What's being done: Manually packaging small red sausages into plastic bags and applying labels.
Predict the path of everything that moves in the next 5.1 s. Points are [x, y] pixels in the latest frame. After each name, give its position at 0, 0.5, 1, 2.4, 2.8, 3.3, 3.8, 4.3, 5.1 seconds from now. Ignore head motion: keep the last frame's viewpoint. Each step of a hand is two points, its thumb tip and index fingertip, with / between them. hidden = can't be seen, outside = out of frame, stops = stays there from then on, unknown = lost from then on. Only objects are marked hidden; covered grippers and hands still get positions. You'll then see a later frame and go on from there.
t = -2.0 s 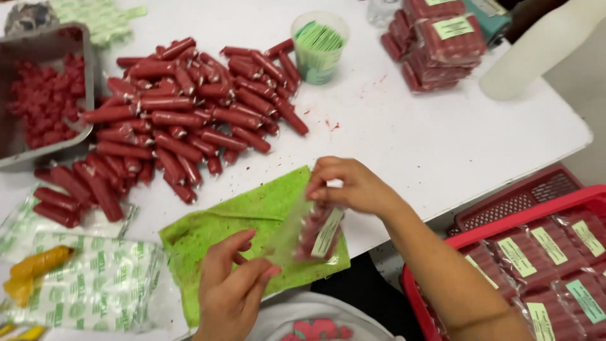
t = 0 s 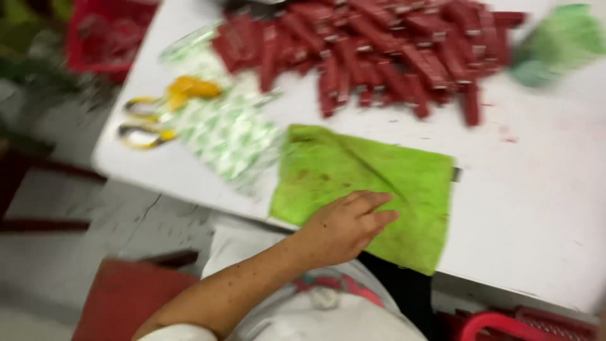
clear plastic sausage bag: hidden hidden [247, 165] [423, 195] [430, 194] [432, 198] [431, 195] [445, 190] [493, 174]
small red sausage: hidden hidden hidden [242, 29] [368, 171] [328, 152] [322, 113] [296, 94] [296, 94]
small red sausage: hidden hidden hidden hidden [368, 132] [415, 215] [414, 150] stops
small red sausage: hidden hidden hidden hidden hidden hidden hidden [395, 101] [407, 166]
left hand: [373, 225]/[390, 209] [259, 182]/[242, 156] [248, 235]/[243, 150] [259, 57]/[256, 18] [358, 157]/[369, 133] [378, 220]/[403, 207] [329, 131]/[337, 113] [386, 116]/[403, 101] [408, 163]/[423, 142]

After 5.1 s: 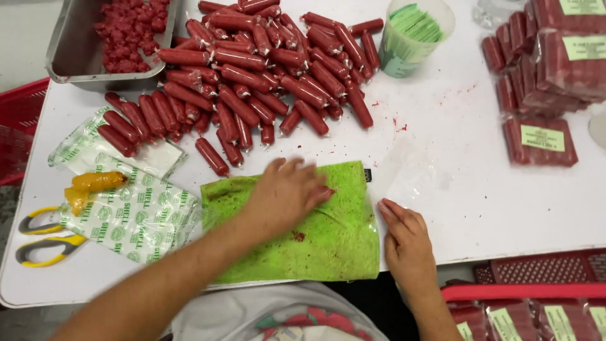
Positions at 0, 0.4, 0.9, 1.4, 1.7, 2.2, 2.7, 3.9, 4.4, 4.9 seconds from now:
clear plastic sausage bag: [398, 180] [405, 180] [402, 185] [406, 180] [404, 181] [409, 181] [415, 185] [333, 209] [338, 221] [329, 216]
small red sausage: [308, 187] [308, 187] [308, 187] [308, 187] [308, 187] [308, 187] [273, 190] [283, 246] hidden hidden
small red sausage: [323, 195] [313, 204] [313, 204] [313, 204] [313, 204] [313, 204] [292, 190] [315, 263] hidden hidden
small red sausage: hidden hidden [331, 110] [315, 200] [316, 196] [316, 196] [275, 192] [294, 253] hidden hidden
small red sausage: [359, 105] [359, 105] [359, 105] [359, 105] [363, 112] [317, 169] [271, 169] [279, 249] hidden hidden
left hand: [320, 193]/[331, 169] [295, 107]/[310, 98] [309, 131]/[324, 119] [289, 215]/[296, 202] [360, 131]/[365, 112] [319, 187]/[327, 171] [285, 215]/[292, 170] [314, 273]/[303, 234] [322, 276]/[321, 233] [310, 236]/[314, 201]
right hand: [390, 229]/[378, 205] [396, 226]/[383, 205] [396, 231]/[381, 211] [392, 226]/[376, 211] [393, 224]/[380, 207] [393, 222]/[383, 210] [413, 232]/[415, 204] [336, 266]/[311, 230] [320, 272]/[304, 230] [299, 272]/[272, 266]

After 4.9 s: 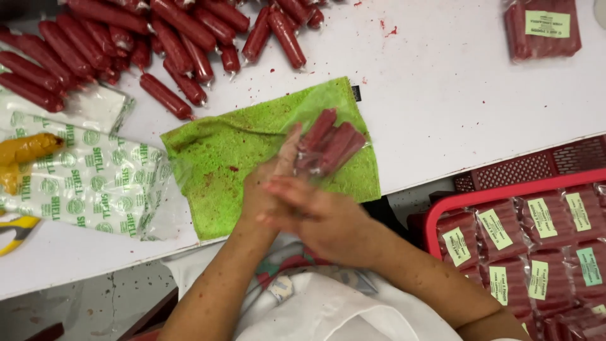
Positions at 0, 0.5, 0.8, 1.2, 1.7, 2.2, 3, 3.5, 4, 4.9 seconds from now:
clear plastic sausage bag: [324, 140] [315, 143] [320, 142] [313, 134] [303, 146] [303, 146] [323, 132] [335, 112] [324, 122] [340, 130]
small red sausage: [287, 40] [287, 40] [287, 40] [287, 40] [276, 23] [212, 196] [323, 132] hidden hidden hidden
left hand: [303, 168]/[302, 127] [296, 151]/[302, 138] [318, 182]/[312, 169] [311, 173]/[314, 152] [220, 180]/[227, 139] [222, 205]/[211, 177] [306, 158]/[303, 160] [289, 146]/[284, 143] [292, 182]/[289, 185] [324, 169]/[330, 143]
right hand: [298, 207]/[268, 206] [324, 156]/[333, 125] [347, 137]/[342, 124] [332, 141]/[326, 125] [281, 44]/[277, 5] [347, 129]/[331, 75] [347, 95]/[318, 75] [304, 167]/[296, 128] [298, 150]/[287, 138] [341, 197]/[337, 191]

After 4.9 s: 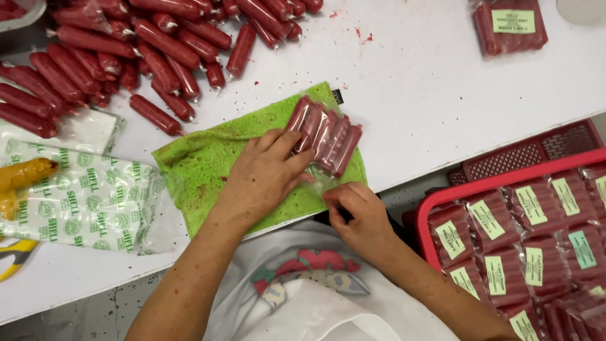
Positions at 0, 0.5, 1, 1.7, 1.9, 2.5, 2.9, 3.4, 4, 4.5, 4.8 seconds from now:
clear plastic sausage bag: [322, 140] [329, 142] [313, 139] [300, 158] [301, 158] [303, 153] [303, 150] [301, 153] [309, 157] [310, 153] [317, 153]
light green paper label: hidden hidden hidden hidden hidden hidden outside [298, 72] [256, 180] [278, 154] [287, 160]
left hand: [310, 178]/[313, 153] [327, 174]/[331, 150] [285, 165]/[286, 160] [237, 187]/[207, 137] [262, 150]/[258, 117] [239, 156]/[241, 143] [238, 153]/[243, 140] [249, 136]/[237, 115] [250, 178]/[246, 181] [282, 170]/[277, 171] [287, 177]/[286, 178]
right hand: [329, 204]/[324, 198] [323, 201]/[333, 195] [326, 162]/[309, 144] [295, 203]/[302, 124] [295, 209]/[301, 126] outside outside [304, 68]/[313, 10] [330, 199]/[318, 114] [293, 202]/[293, 144] [292, 216]/[288, 160]

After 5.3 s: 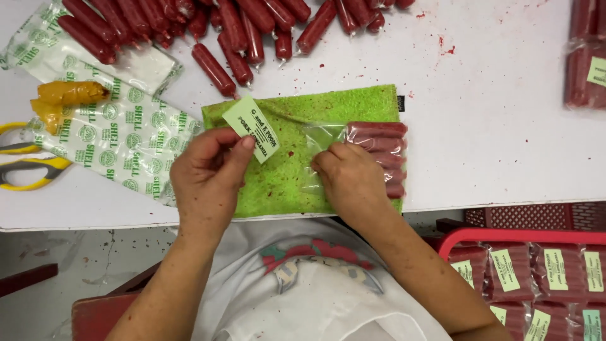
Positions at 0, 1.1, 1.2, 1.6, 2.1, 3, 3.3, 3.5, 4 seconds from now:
clear plastic sausage bag: [369, 156] [372, 154] [371, 158] [380, 155] [373, 175] [411, 190] [366, 179] [446, 145] outside
light green paper label: [252, 129] [355, 163] [357, 156] [384, 150] hidden hidden hidden [438, 156] outside
left hand: [248, 138]/[243, 139] [349, 164]/[344, 158] [354, 161]/[350, 154] [324, 177]/[329, 166] [342, 247]/[331, 171] [366, 206]/[388, 184] [346, 202]/[351, 164] [340, 198]/[339, 144] [311, 197]/[319, 176]
right hand: [314, 163]/[317, 160] [363, 199]/[394, 120] [362, 202]/[385, 127] [382, 118]/[371, 94] [409, 148]/[410, 145] [401, 196]/[446, 160] [382, 193]/[426, 132] [473, 141]/[548, 102] outside

